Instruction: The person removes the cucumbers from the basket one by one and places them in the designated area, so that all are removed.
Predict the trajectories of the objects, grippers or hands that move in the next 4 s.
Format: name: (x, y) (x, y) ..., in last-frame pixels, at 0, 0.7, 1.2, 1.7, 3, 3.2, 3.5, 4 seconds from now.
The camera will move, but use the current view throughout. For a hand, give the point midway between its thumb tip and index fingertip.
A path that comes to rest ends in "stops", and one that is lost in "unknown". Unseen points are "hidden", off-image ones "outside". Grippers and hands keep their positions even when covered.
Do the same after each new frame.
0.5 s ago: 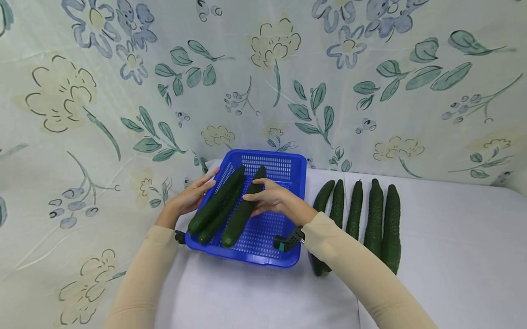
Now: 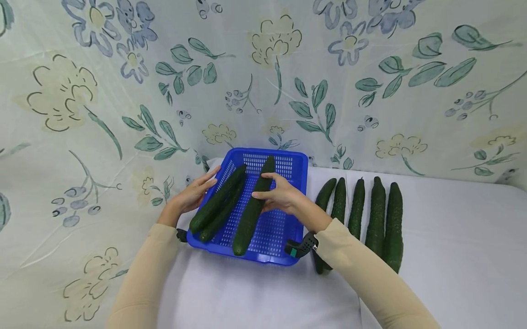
long bumpy dark green cucumber: (255, 205) (271, 207) (285, 208) (302, 210) (354, 215) (363, 215) (373, 219) (388, 224)
right hand: (262, 184) (278, 184) (292, 184) (307, 184) (359, 189) (369, 190) (380, 193) (392, 198)

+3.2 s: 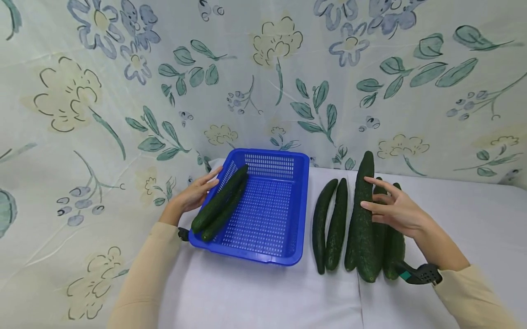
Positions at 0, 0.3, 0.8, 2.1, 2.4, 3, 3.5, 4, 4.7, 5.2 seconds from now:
long bumpy dark green cucumber: (364, 216) (375, 219) (390, 224) (416, 233) (420, 235) (425, 237) (425, 240) (423, 237) (419, 238) (416, 235)
right hand: (370, 190) (382, 194) (393, 199) (421, 207) (426, 209) (428, 211) (426, 213) (422, 216) (416, 217) (422, 214)

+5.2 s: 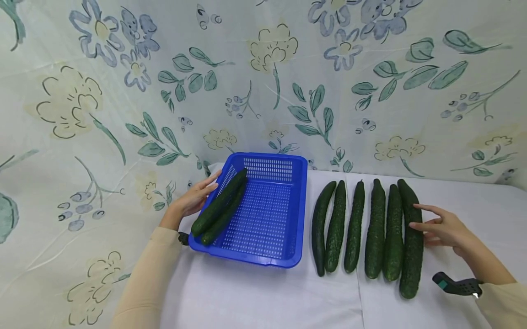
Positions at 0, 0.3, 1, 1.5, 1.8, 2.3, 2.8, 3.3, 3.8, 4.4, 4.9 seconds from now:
right hand: (419, 214) (424, 207) (392, 180) (362, 169) (340, 166) (313, 166) (289, 166) (264, 172) (242, 182) (230, 186) (228, 185)

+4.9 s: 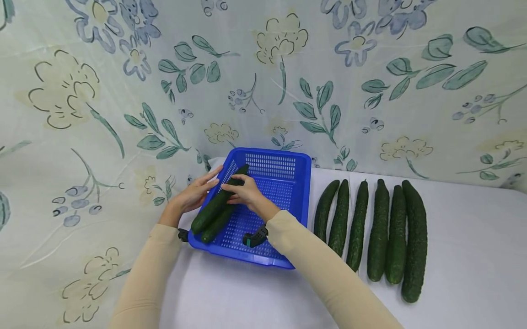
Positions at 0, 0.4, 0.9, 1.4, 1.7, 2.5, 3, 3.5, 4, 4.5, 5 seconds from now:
thick smooth dark green cucumber: (220, 198) (219, 199) (220, 199) (219, 199) (220, 199) (223, 195) (226, 194) (231, 193) (242, 194) (256, 196) (272, 201)
right hand: (230, 181) (230, 181) (230, 180) (231, 179) (231, 179) (234, 175) (240, 172) (243, 170) (254, 171) (266, 171) (283, 174)

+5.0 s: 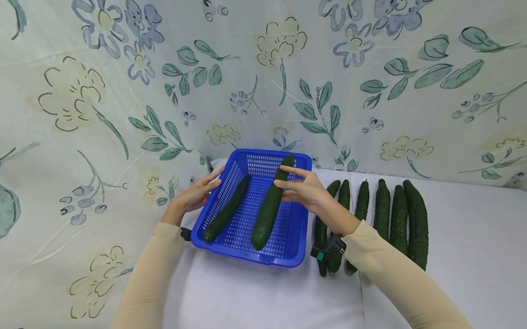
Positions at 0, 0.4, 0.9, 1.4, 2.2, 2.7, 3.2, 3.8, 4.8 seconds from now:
thick smooth dark green cucumber: (273, 201) (289, 208) (308, 217) (325, 228) (354, 237) (375, 240) (397, 240) (415, 241) (438, 244)
right hand: (282, 175) (298, 178) (315, 187) (330, 196) (357, 205) (378, 208) (399, 209) (422, 210) (442, 213)

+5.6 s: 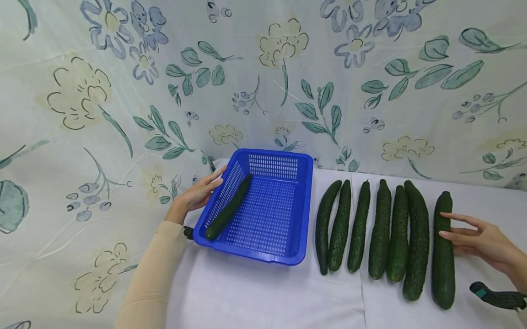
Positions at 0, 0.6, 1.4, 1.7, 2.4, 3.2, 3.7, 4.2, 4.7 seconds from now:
right hand: (446, 222) (443, 221) (437, 221) (444, 222) (446, 206) (402, 184) (377, 176) (350, 169) (329, 166)

